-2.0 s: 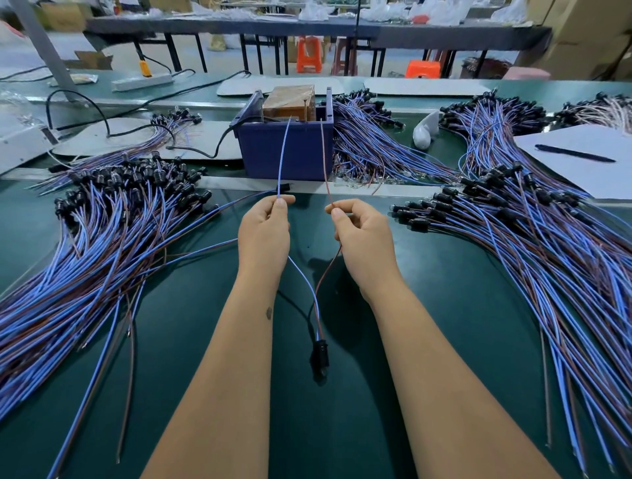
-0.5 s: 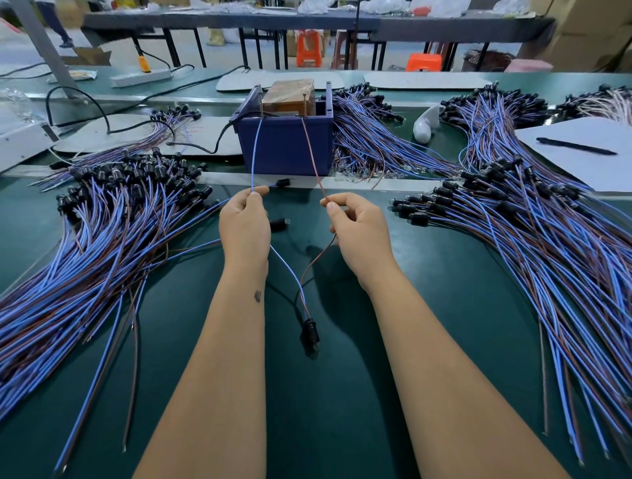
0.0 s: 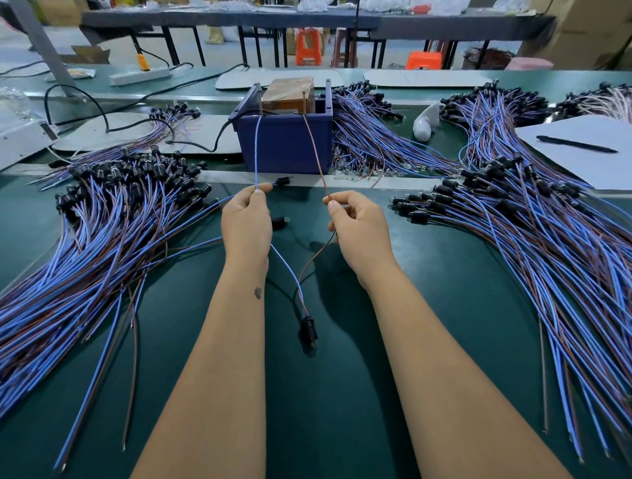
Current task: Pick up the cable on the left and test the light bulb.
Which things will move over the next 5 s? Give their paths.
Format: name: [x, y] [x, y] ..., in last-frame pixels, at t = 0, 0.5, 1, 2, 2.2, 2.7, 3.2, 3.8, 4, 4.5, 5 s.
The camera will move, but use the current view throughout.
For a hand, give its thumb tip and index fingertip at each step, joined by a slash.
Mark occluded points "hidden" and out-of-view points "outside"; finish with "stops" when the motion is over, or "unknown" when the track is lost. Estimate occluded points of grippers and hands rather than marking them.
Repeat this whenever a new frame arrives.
blue and brown cable with bulb: [274, 247] [276, 248] [277, 247] [318, 247] [319, 219] [342, 189] [371, 249] [539, 266] hidden hidden hidden
blue and brown cable with bulb: [168, 257] [168, 257] [168, 257] [168, 257] [168, 257] [168, 257] [168, 257] [168, 257] [168, 257] [168, 257] [180, 250]
left hand: [255, 195]/[272, 187] [263, 195]/[281, 190] [263, 196]/[281, 189] [316, 195]/[327, 198] [296, 185]/[297, 187] [321, 193]/[333, 190] [384, 261]/[392, 251] [475, 310]/[499, 297] [468, 295]/[490, 295] [336, 225]/[347, 206] [280, 231]/[291, 211]
right hand: [334, 202]/[323, 202] [330, 204]/[318, 202] [337, 198]/[328, 192] [314, 209]/[310, 213] [302, 227]/[311, 244] [377, 174]/[375, 183] [399, 203]/[396, 196] [497, 213]/[475, 201] [494, 223]/[473, 213] [354, 212]/[338, 206] [338, 223]/[320, 219]

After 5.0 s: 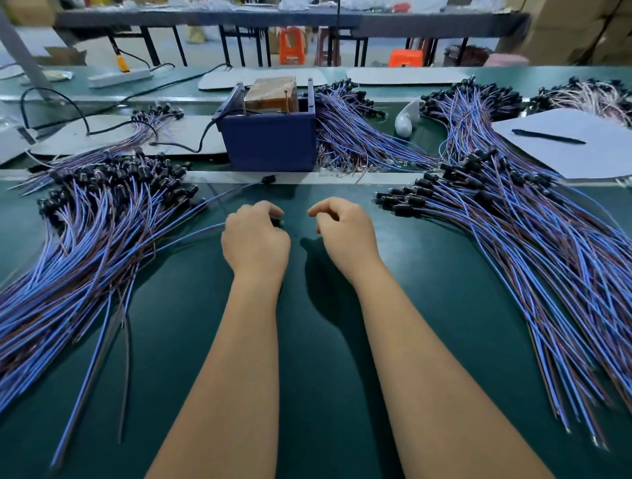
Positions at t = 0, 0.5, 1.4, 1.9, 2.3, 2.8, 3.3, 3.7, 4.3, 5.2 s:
blue and brown cable with bulb: [168, 247] [231, 215] [289, 220] [311, 236] [313, 239] [314, 233] [310, 235] stops
left hand: [267, 228]/[277, 208] [325, 220]/[340, 228] [284, 193]/[299, 190] [283, 194]/[300, 193] [273, 195]/[291, 193] [256, 188]/[269, 179] [239, 190]/[251, 181] [233, 193]/[243, 184] [229, 193]/[238, 186] [303, 192]/[311, 195]
right hand: [324, 218]/[306, 215] [329, 193]/[309, 196] [294, 222]/[296, 230] [311, 205]/[308, 210] [319, 196]/[313, 201] [317, 201]/[306, 188] [312, 202]/[299, 192] [311, 207]/[297, 197] [312, 209]/[297, 200] [304, 207]/[305, 208]

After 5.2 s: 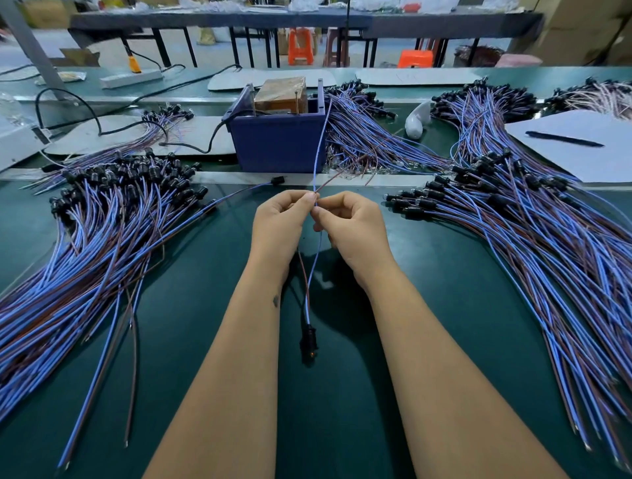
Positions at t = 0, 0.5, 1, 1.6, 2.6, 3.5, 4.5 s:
blue and brown cable with bulb: [319, 242] [298, 228] [298, 204] [332, 222] [532, 262] hidden hidden
blue and brown cable with bulb: hidden hidden hidden hidden hidden [145, 271] [216, 228]
left hand: [312, 194]/[320, 197] [300, 184]/[305, 187] [258, 183]/[275, 187] [306, 203]/[309, 203] [407, 262]/[445, 260] [229, 225]/[204, 203] [288, 172]/[324, 183]
right hand: [313, 210]/[314, 210] [288, 236]/[300, 242] [311, 217]/[311, 221] [389, 193]/[406, 181] [455, 209]/[447, 199] [330, 226]/[314, 227] [343, 192]/[312, 195]

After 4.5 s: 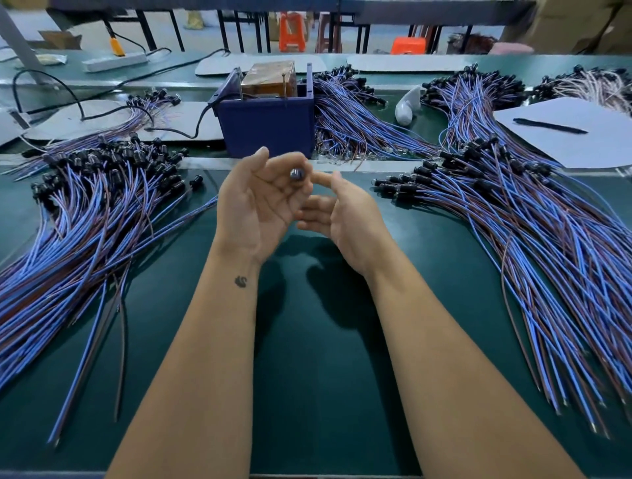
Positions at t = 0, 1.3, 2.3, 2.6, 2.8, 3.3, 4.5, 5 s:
blue and brown cable with bulb: [202, 208] [284, 217] [269, 212] [272, 212] [272, 212] [265, 215] [265, 227] [265, 228]
left hand: [274, 152]/[310, 163] [275, 176]/[288, 174] [252, 175]/[262, 170] [257, 174]/[268, 170] [257, 176]/[268, 171] [247, 175]/[256, 170] [254, 174]/[266, 170] [255, 175]/[265, 169]
right hand: [331, 175]/[300, 178] [321, 194]/[313, 191] [325, 183]/[319, 177] [322, 182]/[315, 175] [320, 182]/[313, 173] stops

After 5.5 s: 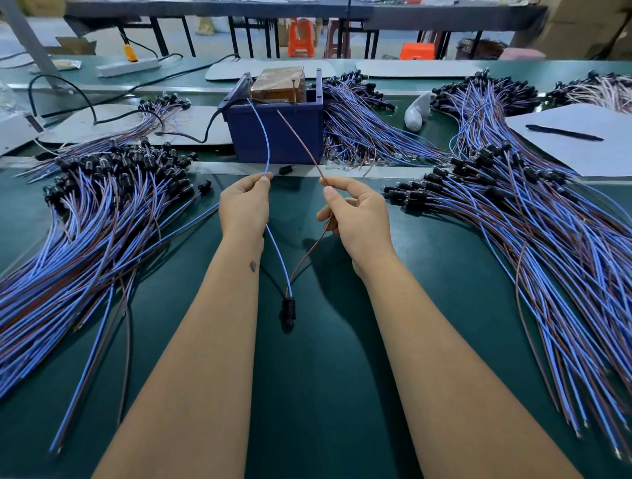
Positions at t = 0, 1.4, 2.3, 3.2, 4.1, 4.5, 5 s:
blue and brown cable with bulb: [269, 229] [263, 236] [263, 239] [264, 229] [256, 230] [255, 232] [253, 235]
left hand: [263, 176]/[275, 172] [245, 173]/[260, 170] [245, 176]/[262, 171] [244, 165]/[259, 160] [252, 160]/[265, 152] [251, 163]/[264, 144] [224, 149]/[237, 145]
right hand: [328, 188]/[320, 178] [331, 163]/[322, 157] [326, 171]/[317, 163] [322, 172]/[311, 166] [321, 173]/[309, 165] [319, 173]/[307, 166] [323, 177]/[312, 171]

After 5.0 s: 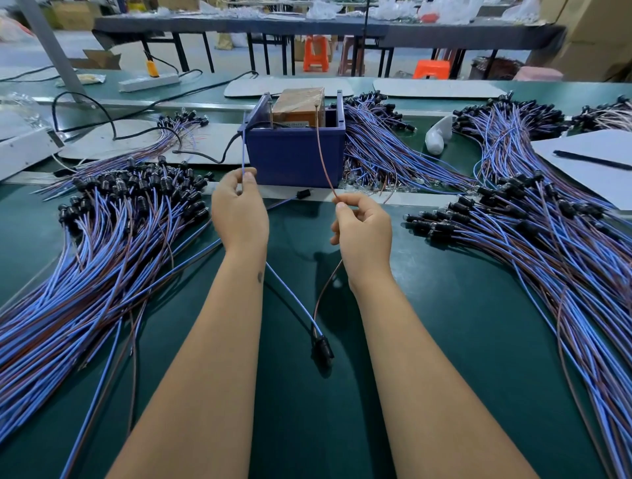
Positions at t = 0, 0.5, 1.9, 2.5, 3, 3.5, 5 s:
blue and brown cable with bulb: [268, 265] [267, 258] [262, 263] [255, 253] [262, 254] [274, 272] [261, 253]
left hand: [242, 175]/[255, 170] [261, 167]/[261, 145] [263, 177]/[272, 159] [239, 162]/[250, 150] [264, 168]/[277, 158] [284, 195]/[297, 188] [261, 193]/[272, 200]
right hand: [343, 206]/[332, 201] [341, 206]/[330, 200] [340, 206]/[330, 200] [340, 206]/[330, 200] [339, 207]/[329, 200] [365, 216]/[359, 207] [379, 190]/[354, 192]

